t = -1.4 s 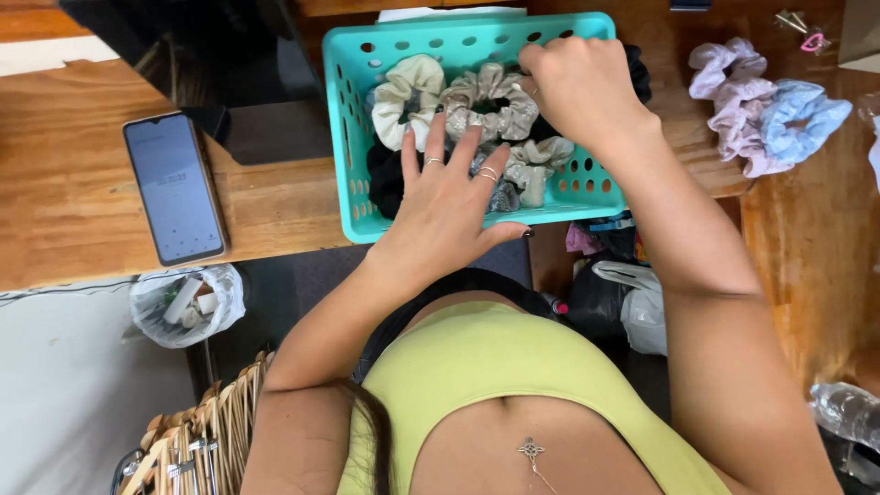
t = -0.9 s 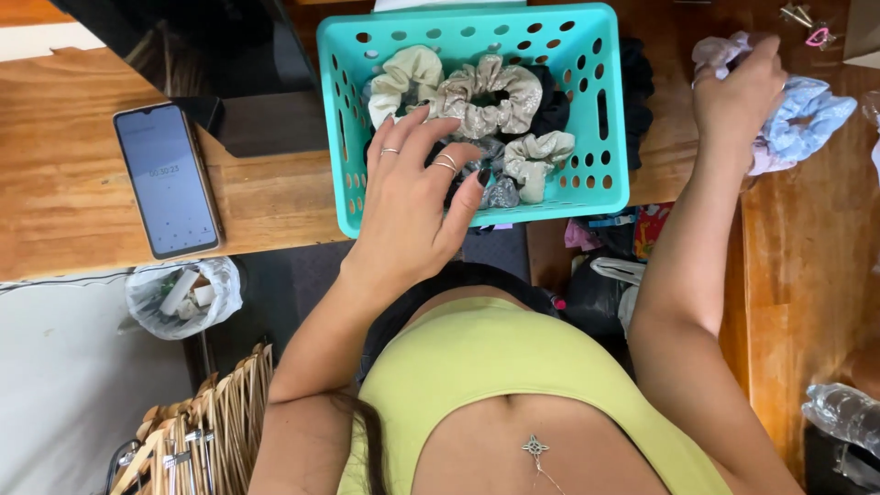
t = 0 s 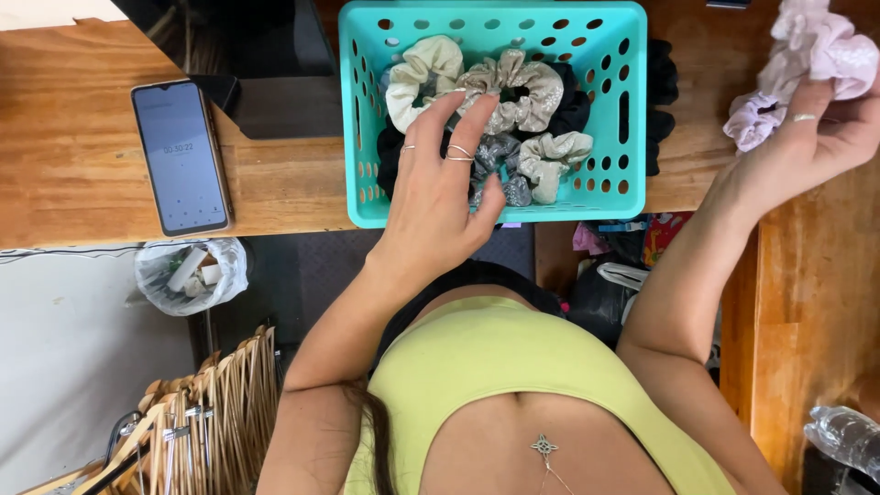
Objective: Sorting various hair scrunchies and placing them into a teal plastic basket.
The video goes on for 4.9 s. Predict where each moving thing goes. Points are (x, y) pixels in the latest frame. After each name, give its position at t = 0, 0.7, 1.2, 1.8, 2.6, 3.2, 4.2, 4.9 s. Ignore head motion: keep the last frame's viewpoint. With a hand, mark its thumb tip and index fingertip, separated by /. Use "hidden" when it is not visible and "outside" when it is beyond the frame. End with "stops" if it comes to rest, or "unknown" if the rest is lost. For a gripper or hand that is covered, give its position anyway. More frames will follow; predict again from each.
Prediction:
pale pink satin scrunchie: (822, 48) (531, 150) (515, 162) (523, 164) stops
light blue scrunchie: (836, 138) (836, 138) (836, 138) (836, 138) (843, 80) (573, 159) (573, 81) (584, 81)
pink patterned scrunchie: (756, 121) (756, 121) (756, 121) (756, 121) (756, 121) (756, 121) (756, 121) (724, 113)
left hand: (491, 172)/(493, 103) (463, 143)/(443, 122) (492, 182)/(497, 162) (514, 198)/(497, 148) (523, 197)/(519, 157) (503, 171)/(497, 88) (520, 193)/(509, 153) (525, 187)/(519, 153)
right hand: (822, 78)/(867, 76) (605, 151)/(644, 133) (539, 157)/(536, 152) (689, 89)/(692, 88) (824, 111)/outside (606, 126)/(645, 107) (595, 68)/(585, 35) (711, 143)/(717, 124)

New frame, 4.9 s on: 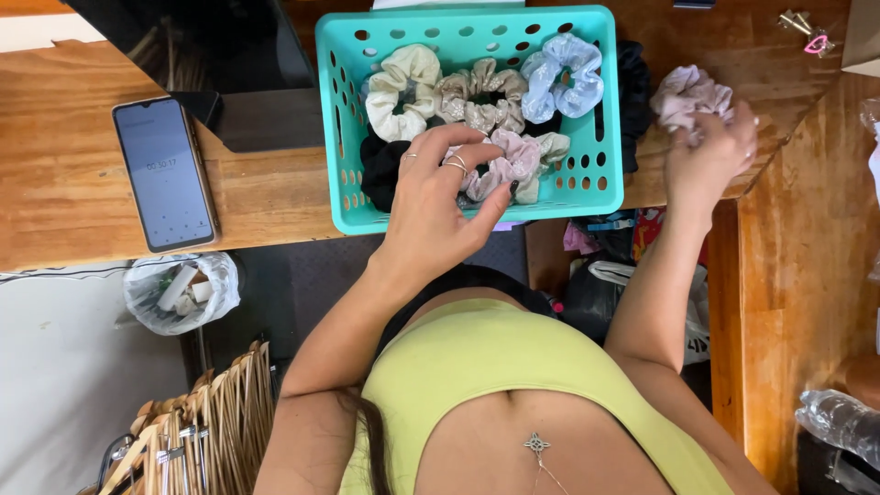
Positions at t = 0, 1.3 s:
pink patterned scrunchie: (696, 106) (601, 153)
left hand: (505, 185)/(499, 152) (547, 203)/(534, 194)
right hand: (688, 136)/(692, 118) (642, 121)/(628, 102)

